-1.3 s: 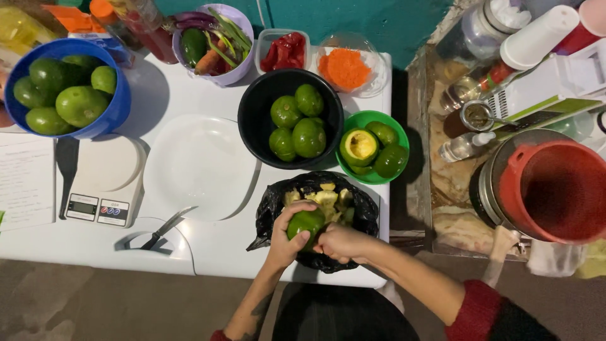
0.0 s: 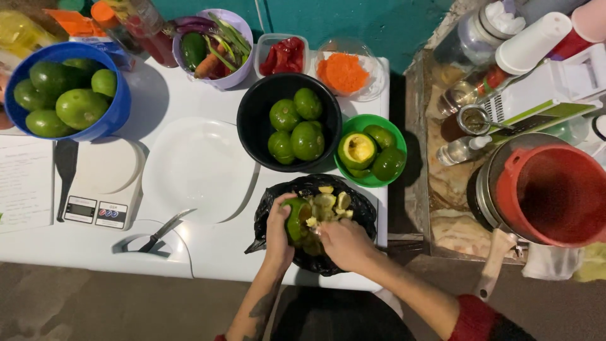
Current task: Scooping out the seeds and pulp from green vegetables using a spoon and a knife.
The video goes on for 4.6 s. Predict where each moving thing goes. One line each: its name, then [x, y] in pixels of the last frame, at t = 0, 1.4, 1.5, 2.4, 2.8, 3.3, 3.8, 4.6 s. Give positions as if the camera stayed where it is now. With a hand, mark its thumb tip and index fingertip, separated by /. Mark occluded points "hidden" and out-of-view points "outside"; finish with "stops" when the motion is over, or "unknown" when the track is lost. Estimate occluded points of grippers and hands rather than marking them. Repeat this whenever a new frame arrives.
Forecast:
round green squash: [298, 221] [314, 212] [316, 211] [286, 214] [292, 216] [303, 219] [300, 217] [274, 212]
metal spoon: [331, 239] [358, 224] [363, 220] [345, 210] [350, 211] [365, 234] [332, 257] [383, 211]
left hand: [288, 209]/[295, 196] [318, 212]/[321, 195] [322, 213]/[322, 194] [265, 203]/[285, 190] [278, 209]/[290, 191] [301, 220]/[309, 201] [291, 217]/[303, 197] [250, 201]/[276, 188]
right hand: [322, 231]/[326, 234] [329, 231]/[332, 229] [334, 230]/[336, 228] [326, 229]/[311, 205] [325, 226]/[317, 211] [320, 235]/[322, 233] [320, 232]/[316, 236] [333, 209]/[351, 208]

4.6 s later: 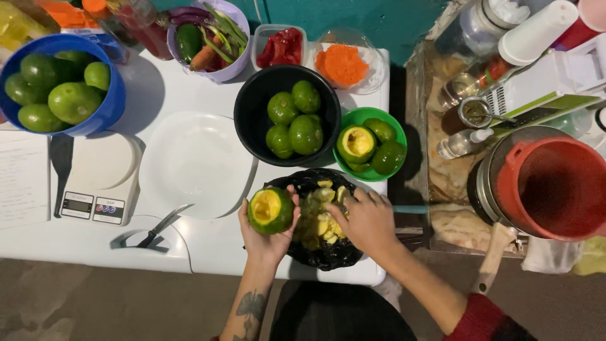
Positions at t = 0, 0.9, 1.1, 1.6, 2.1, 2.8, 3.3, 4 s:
round green squash: [271, 210] [290, 223] [295, 224] [300, 231] [302, 233] [274, 224] [270, 227] [323, 210]
metal spoon: [381, 208] [349, 193] [351, 200] [355, 211] [358, 213] [368, 229] [375, 219] [355, 209]
left hand: [246, 199]/[272, 186] [271, 198]/[301, 204] [279, 200]/[306, 207] [284, 208]/[304, 205] [289, 211]/[305, 207] [256, 214]/[267, 192] [247, 211]/[274, 201] [282, 209]/[313, 198]
right hand: [330, 207]/[348, 205] [311, 221]/[305, 208] [318, 218]/[309, 203] [321, 228]/[321, 221] [324, 232]/[325, 224] [329, 225]/[336, 229] [320, 225]/[343, 209] [316, 235]/[317, 186]

